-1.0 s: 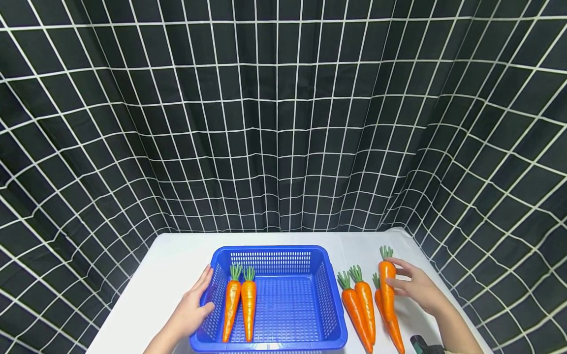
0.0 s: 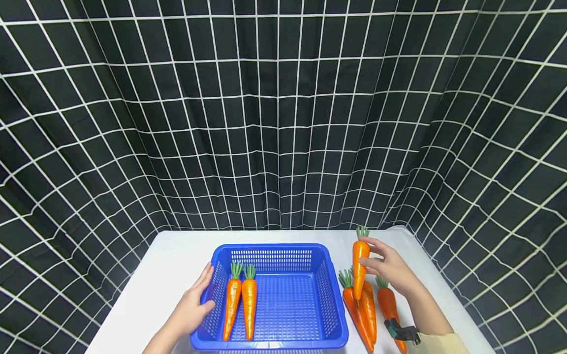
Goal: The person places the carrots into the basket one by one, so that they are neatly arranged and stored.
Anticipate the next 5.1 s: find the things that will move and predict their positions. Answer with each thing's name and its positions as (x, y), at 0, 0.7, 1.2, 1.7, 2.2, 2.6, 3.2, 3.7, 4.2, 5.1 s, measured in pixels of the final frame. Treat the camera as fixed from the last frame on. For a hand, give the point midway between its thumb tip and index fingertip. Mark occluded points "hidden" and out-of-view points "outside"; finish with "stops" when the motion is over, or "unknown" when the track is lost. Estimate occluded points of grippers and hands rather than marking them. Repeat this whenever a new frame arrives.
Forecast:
orange carrot with green top: (360, 265) (337, 263) (318, 261) (301, 262) (281, 269) (271, 281) (266, 297) (264, 304) stops
right hand: (365, 249) (341, 247) (321, 246) (305, 246) (284, 253) (272, 267) (267, 281) (266, 291) (266, 292) (273, 272)

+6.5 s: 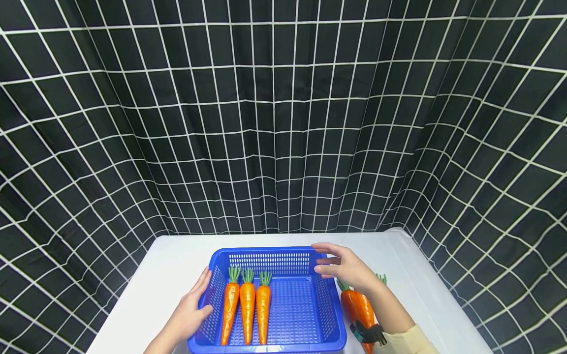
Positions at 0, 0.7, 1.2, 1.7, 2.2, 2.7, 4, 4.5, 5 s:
orange carrot with green top: (383, 281) (383, 281) (383, 281) (383, 281) (383, 281) (386, 313) (366, 281) (348, 271) (322, 267)
right hand: (318, 257) (341, 257) (363, 260) (383, 271) (390, 287) (384, 299) (367, 268) (351, 256) (324, 250)

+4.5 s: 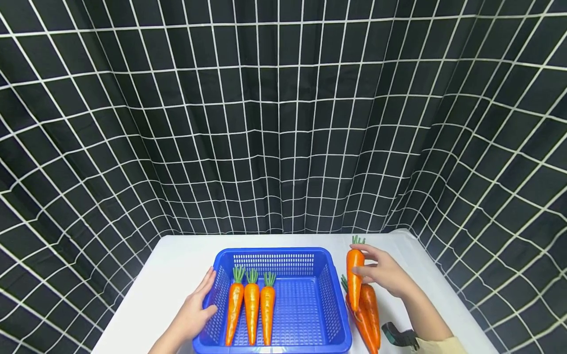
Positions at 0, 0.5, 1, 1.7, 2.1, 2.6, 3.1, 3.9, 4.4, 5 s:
orange carrot with green top: (355, 274) (328, 269) (305, 270) (287, 286) (284, 301) (283, 308) stops
right hand: (356, 258) (329, 251) (305, 253) (287, 272) (284, 288) (284, 294) (294, 275) (329, 263) (356, 267) (373, 284)

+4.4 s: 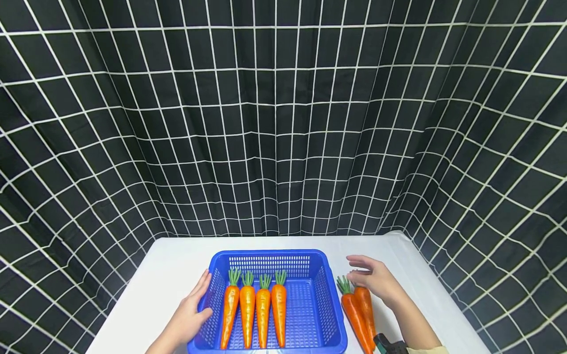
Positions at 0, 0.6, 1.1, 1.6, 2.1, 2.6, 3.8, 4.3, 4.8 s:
orange carrot with green top: (365, 309) (365, 309) (365, 309) (364, 309) (366, 291) (359, 273) (307, 268) (293, 289) (294, 308)
right hand: (352, 268) (369, 285) (364, 295) (364, 297) (368, 279) (363, 261) (308, 255) (294, 271) (294, 293)

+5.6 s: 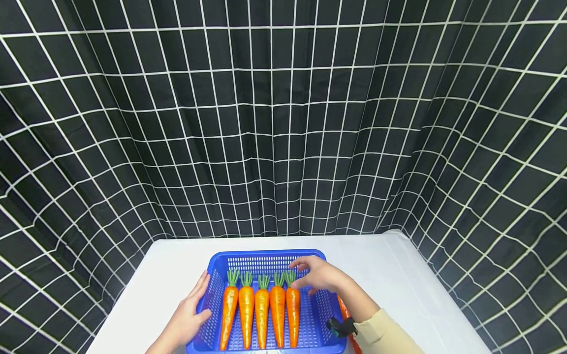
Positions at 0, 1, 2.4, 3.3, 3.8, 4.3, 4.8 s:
orange carrot with green top: (345, 313) (345, 313) (354, 307) (335, 275) (295, 273) (270, 287) (268, 305)
right hand: (297, 279) (346, 264) (356, 294) (341, 258) (304, 259) (275, 275) (271, 293)

